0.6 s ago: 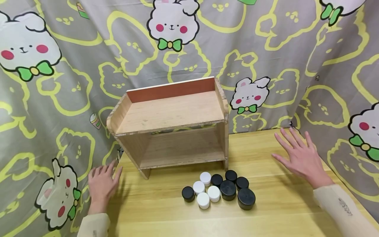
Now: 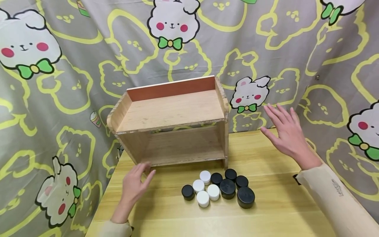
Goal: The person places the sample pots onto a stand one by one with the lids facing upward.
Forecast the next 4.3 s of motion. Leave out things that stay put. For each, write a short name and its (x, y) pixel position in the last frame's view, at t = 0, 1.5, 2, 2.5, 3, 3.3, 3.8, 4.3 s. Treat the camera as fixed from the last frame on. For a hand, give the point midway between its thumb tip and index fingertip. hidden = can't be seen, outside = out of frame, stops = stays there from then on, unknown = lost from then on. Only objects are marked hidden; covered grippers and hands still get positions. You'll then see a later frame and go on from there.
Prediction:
small black sample pot: (188, 192) (188, 192) (188, 192) (188, 192) (188, 192) (188, 191) (187, 184) (186, 177)
left hand: (152, 170) (191, 191) (192, 193) (192, 193) (192, 193) (191, 192) (191, 185) (191, 177)
right hand: (264, 119) (220, 98) stops

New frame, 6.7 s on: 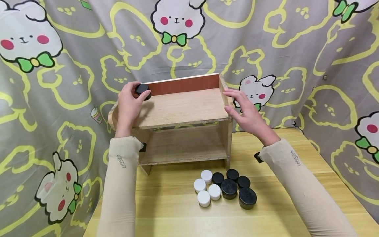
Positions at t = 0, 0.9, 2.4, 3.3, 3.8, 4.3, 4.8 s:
left hand: (143, 86) (143, 90) (143, 90) (191, 123) (222, 170) (222, 177) (224, 178)

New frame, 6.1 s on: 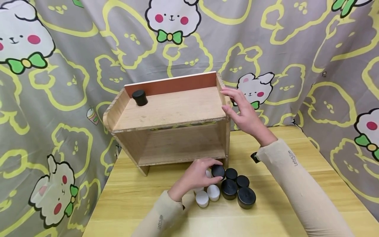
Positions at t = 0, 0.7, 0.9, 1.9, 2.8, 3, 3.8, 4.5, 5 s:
small black sample pot: (218, 172) (208, 157) (204, 150) (169, 114) (140, 103) (135, 101) (136, 106) stops
left hand: (223, 173) (214, 156) (209, 150) (171, 109) (138, 96) (133, 95) (134, 97) stops

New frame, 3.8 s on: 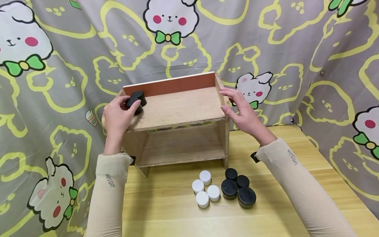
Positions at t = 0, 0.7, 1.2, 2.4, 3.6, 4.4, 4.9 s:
left hand: (133, 98) (134, 100) (133, 101) (130, 98) (203, 150) (229, 185) (232, 189)

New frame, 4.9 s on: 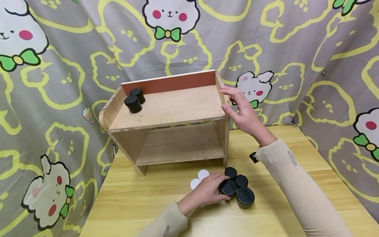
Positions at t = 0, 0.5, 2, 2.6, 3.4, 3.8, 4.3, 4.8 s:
large black sample pot: (228, 188) (228, 188) (214, 157) (201, 139) (177, 109) (160, 94) (150, 89) (149, 90)
left hand: (231, 189) (231, 188) (216, 156) (204, 137) (178, 106) (159, 88) (149, 83) (149, 84)

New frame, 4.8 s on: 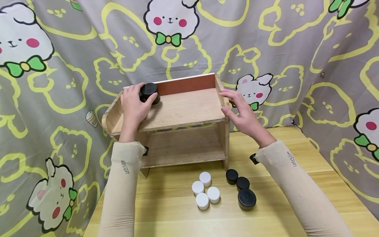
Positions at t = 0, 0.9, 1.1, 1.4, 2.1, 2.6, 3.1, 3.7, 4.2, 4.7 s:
left hand: (150, 88) (151, 91) (151, 91) (151, 91) (151, 92) (151, 92) (151, 92) (141, 89) (113, 107) (113, 112)
right hand: (222, 101) (222, 102) (222, 102) (222, 102) (222, 102) (222, 102) (222, 101) (222, 101) (224, 101) (239, 133)

